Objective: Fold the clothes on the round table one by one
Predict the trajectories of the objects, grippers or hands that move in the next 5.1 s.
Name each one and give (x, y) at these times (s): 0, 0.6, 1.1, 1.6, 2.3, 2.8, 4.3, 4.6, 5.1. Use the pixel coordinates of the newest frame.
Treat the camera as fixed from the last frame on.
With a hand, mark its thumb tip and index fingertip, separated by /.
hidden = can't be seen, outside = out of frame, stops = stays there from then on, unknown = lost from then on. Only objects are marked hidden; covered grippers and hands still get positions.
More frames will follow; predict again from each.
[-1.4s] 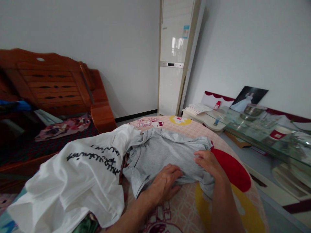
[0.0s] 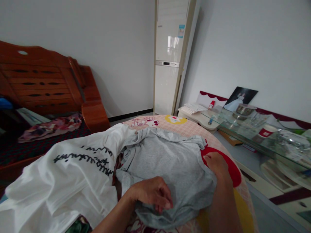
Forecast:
left hand: (172, 207)/(173, 209) (172, 172)/(176, 168) (182, 183)/(185, 170) (176, 178)/(179, 166) (178, 178)/(181, 165) (169, 165)/(167, 157) (161, 163)/(162, 154) (160, 164)/(161, 155) (134, 151)/(133, 142)
right hand: (206, 157)/(205, 161) (190, 155)/(188, 155) (196, 138)/(193, 137) (189, 146)/(186, 144) (188, 134)/(190, 128) (201, 160)/(203, 164) (200, 164)/(198, 163) (168, 159)/(165, 151) (165, 162)/(165, 153)

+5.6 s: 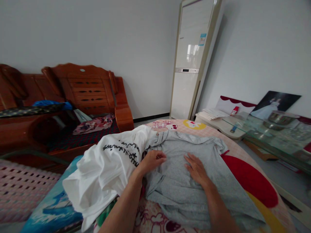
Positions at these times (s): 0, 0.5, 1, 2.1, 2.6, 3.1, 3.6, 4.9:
left hand: (163, 159)/(165, 159) (168, 168)/(169, 164) (157, 202)/(166, 194) (156, 194)/(164, 192) (151, 207)/(158, 212) (155, 205)/(155, 208) (160, 201)/(153, 207) (171, 213)/(175, 210)
right hand: (187, 165)/(184, 158) (201, 187)/(194, 183) (191, 215)/(188, 217) (192, 209)/(188, 204) (211, 217)/(200, 204) (213, 213)/(205, 207) (186, 216)/(188, 199) (237, 215)/(229, 210)

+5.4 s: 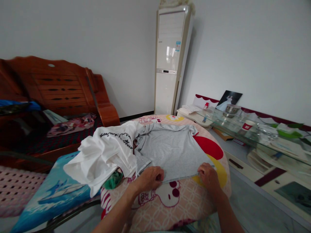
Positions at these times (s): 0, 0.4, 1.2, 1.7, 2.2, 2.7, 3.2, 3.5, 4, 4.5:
grey T-shirt: (169, 151) (169, 151) (169, 150) (171, 151) (170, 156) (172, 156) (175, 155) stops
left hand: (158, 183)/(162, 180) (157, 180)/(163, 178) (155, 179)/(163, 174) (151, 178)/(160, 177) (142, 150)/(143, 145) (144, 147)/(144, 145) (143, 136)/(145, 137) (137, 125)/(140, 125) (143, 130)/(142, 129) (139, 128)/(139, 127)
right hand: (202, 171)/(199, 173) (186, 179)/(185, 170) (194, 169)/(189, 166) (216, 167)/(212, 166) (186, 160)/(180, 159) (151, 163)/(150, 165) (169, 163)/(171, 164) (170, 163)/(171, 164) (170, 163)/(171, 164) (165, 164)/(168, 166)

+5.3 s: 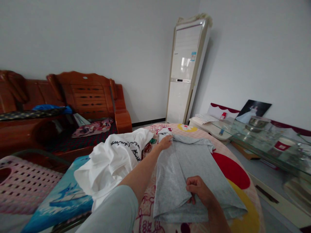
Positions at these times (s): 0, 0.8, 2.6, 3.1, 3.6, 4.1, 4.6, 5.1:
left hand: (170, 142)/(174, 137) (158, 164)/(156, 169) (173, 153)/(172, 149) (170, 151)/(172, 149) (173, 148)/(173, 145) (175, 154)/(176, 146) (178, 162)/(177, 154) (178, 162)/(177, 154)
right hand: (185, 187)/(188, 191) (181, 190)/(189, 194) (174, 183)/(173, 184) (180, 180)/(180, 180) (184, 193)/(187, 197) (184, 190)/(186, 190) (200, 176)/(199, 176) (232, 185)/(230, 184)

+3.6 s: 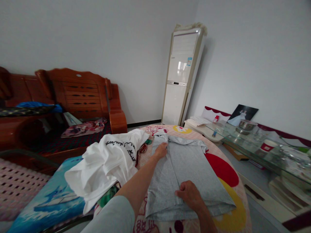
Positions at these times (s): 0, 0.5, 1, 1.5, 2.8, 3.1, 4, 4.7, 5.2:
grey T-shirt: (184, 175) (184, 174) (182, 175) (183, 176) (175, 168) (175, 167) (174, 165) (173, 171) (174, 172)
left hand: (168, 149)/(169, 146) (170, 154)/(171, 147) (173, 162)/(172, 154) (173, 163)/(172, 155) (192, 187)/(197, 187) (192, 188)/(197, 186) (191, 191)/(196, 188) (194, 195)/(201, 195) (189, 180)/(191, 181)
right hand: (178, 192)/(181, 196) (179, 189)/(181, 189) (194, 175)/(193, 176) (223, 184)/(221, 183) (196, 133)/(194, 134) (188, 131)/(187, 130) (184, 135)/(183, 134) (182, 145)/(180, 146) (196, 167)/(195, 166)

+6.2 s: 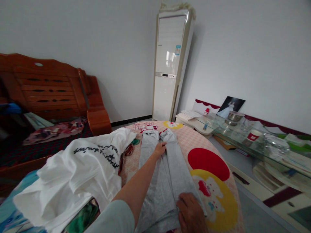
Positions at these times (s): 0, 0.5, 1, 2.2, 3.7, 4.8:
left hand: (166, 147)/(169, 144) (153, 157)/(157, 153) (150, 167)/(154, 165) (150, 167)/(154, 166) (141, 163)/(140, 167) (139, 168)/(138, 172)
right hand: (185, 211)/(178, 208) (180, 192)/(177, 193) (173, 200)/(169, 197) (179, 214)/(164, 205) (162, 200)/(157, 189) (161, 143)/(159, 144)

